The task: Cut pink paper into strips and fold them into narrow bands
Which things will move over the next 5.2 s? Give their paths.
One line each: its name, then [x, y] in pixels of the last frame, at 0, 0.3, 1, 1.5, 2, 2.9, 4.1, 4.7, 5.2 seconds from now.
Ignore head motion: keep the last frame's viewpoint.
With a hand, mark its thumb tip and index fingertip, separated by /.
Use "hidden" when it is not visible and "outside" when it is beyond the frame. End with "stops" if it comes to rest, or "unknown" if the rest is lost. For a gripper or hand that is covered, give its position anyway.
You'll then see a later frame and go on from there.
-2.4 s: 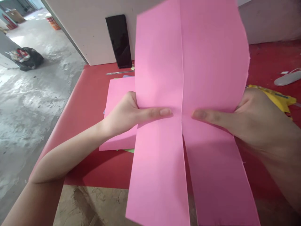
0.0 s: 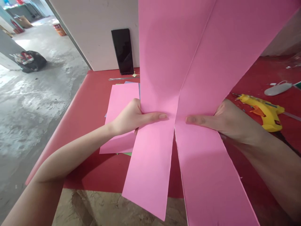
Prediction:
pink paper strip with straight edges: [159, 104] [152, 87] [154, 89] [164, 92] [153, 136] [147, 155] [150, 157] [156, 150] [158, 151]
pink paper strip with torn edges: [202, 104] [193, 83] [197, 89] [204, 91] [195, 135] [205, 155] [195, 157] [190, 150] [196, 150]
left hand: [171, 117]/[142, 122] [165, 107]/[156, 107] [167, 123]/[166, 107] [163, 132]/[166, 118] [165, 117]/[157, 119] [163, 128]/[152, 127] [161, 132]/[152, 127] [161, 116]/[141, 120] [164, 119]/[138, 118]
right hand: [181, 126]/[182, 109] [184, 116]/[185, 114] [185, 122]/[185, 118] [191, 115]/[189, 114] [185, 127]/[181, 119] [184, 135]/[186, 125] [182, 133]/[173, 119] [182, 120]/[173, 109] [184, 123]/[182, 115]

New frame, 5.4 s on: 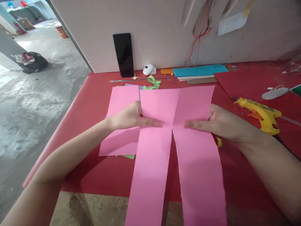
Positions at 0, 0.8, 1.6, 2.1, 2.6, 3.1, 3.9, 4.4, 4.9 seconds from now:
pink paper strip with straight edges: [151, 157] hidden [134, 154] [131, 154] [129, 139] [128, 128] stops
pink paper strip with torn edges: [198, 157] [196, 161] [212, 160] [218, 160] [216, 150] [204, 151] [166, 112] [188, 83] [166, 149]
right hand: [182, 129]/[177, 121] [181, 125]/[183, 126] [190, 115]/[195, 121] [192, 115]/[203, 123] [207, 89]/[211, 98] [201, 89]/[205, 100] [206, 98]/[207, 95] [231, 83]/[226, 79] [195, 138]/[175, 145]

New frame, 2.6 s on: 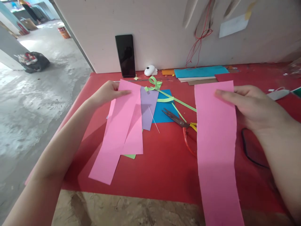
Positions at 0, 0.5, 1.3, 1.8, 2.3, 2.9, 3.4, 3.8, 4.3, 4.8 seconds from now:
pink paper strip with straight edges: [130, 138] [129, 128] stops
pink paper strip with torn edges: [216, 151] [205, 151] [167, 112] [190, 84] [167, 149] [165, 139] [166, 124] [154, 97] [133, 132] [154, 162]
right hand: [208, 91]/[212, 100] [203, 90]/[206, 101] [207, 99]/[209, 96] [232, 85]/[227, 80] [196, 138]/[177, 145] [188, 166]/[174, 124] [191, 135]/[192, 147] [178, 138]/[172, 108] [174, 190]/[183, 187] [203, 131]/[200, 131]

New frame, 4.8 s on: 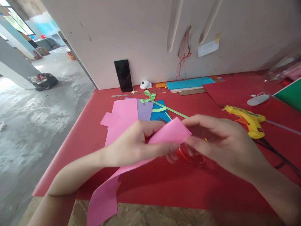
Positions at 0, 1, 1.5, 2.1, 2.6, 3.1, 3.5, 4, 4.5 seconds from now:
pink paper strip with torn edges: [141, 160] [169, 136] [171, 135] [175, 126] [175, 143] [167, 147] [166, 151] [167, 150] [170, 152]
left hand: [181, 145]/[177, 151] [199, 156]/[199, 162] [196, 158]/[206, 168] [191, 139]/[180, 154] [173, 151]/[167, 165] [165, 151]/[157, 159] [173, 160]/[163, 166] [179, 166]/[168, 166] [177, 166]/[167, 165]
right hand: [176, 134]/[175, 135] [193, 147]/[203, 159] [195, 138]/[207, 160] [190, 131]/[199, 147] [175, 145]/[175, 150] [170, 145]/[177, 155] [169, 151]/[191, 162] [173, 154]/[180, 160] [170, 148]/[182, 161]

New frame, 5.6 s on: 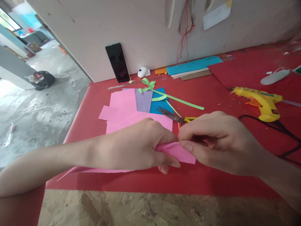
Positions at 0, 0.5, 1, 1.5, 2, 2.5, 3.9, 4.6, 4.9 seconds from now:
pink paper strip with torn edges: [169, 149] [149, 150] [162, 146] [160, 133] [143, 149] [142, 143] [157, 127] [145, 144] [145, 144]
left hand: [176, 162]/[160, 169] [158, 161]/[139, 169] [168, 154]/[152, 161] [184, 147]/[178, 150] [181, 129]/[176, 153] [183, 126]/[175, 149] [160, 123]/[136, 134] [184, 119]/[173, 146] [197, 130]/[184, 149]

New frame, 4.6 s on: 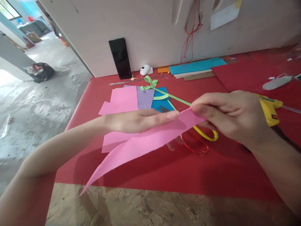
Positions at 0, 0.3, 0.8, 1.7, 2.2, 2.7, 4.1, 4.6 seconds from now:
pink paper strip with torn edges: [146, 141] [146, 141] [153, 135] [154, 131] [141, 156] [150, 157] [153, 154] [155, 154]
left hand: [187, 119]/[174, 145] [200, 130]/[185, 148] [179, 131]/[172, 146] [167, 134]/[159, 146] [171, 154]/[165, 169] [189, 166]/[164, 181] [158, 162]/[154, 192] [158, 162]/[158, 190]
right hand: [189, 103]/[193, 116] [188, 105]/[194, 119] [201, 97]/[201, 109] [198, 103]/[204, 116] [170, 146]/[180, 156] [167, 149]/[192, 152] [184, 147]/[209, 157] unknown

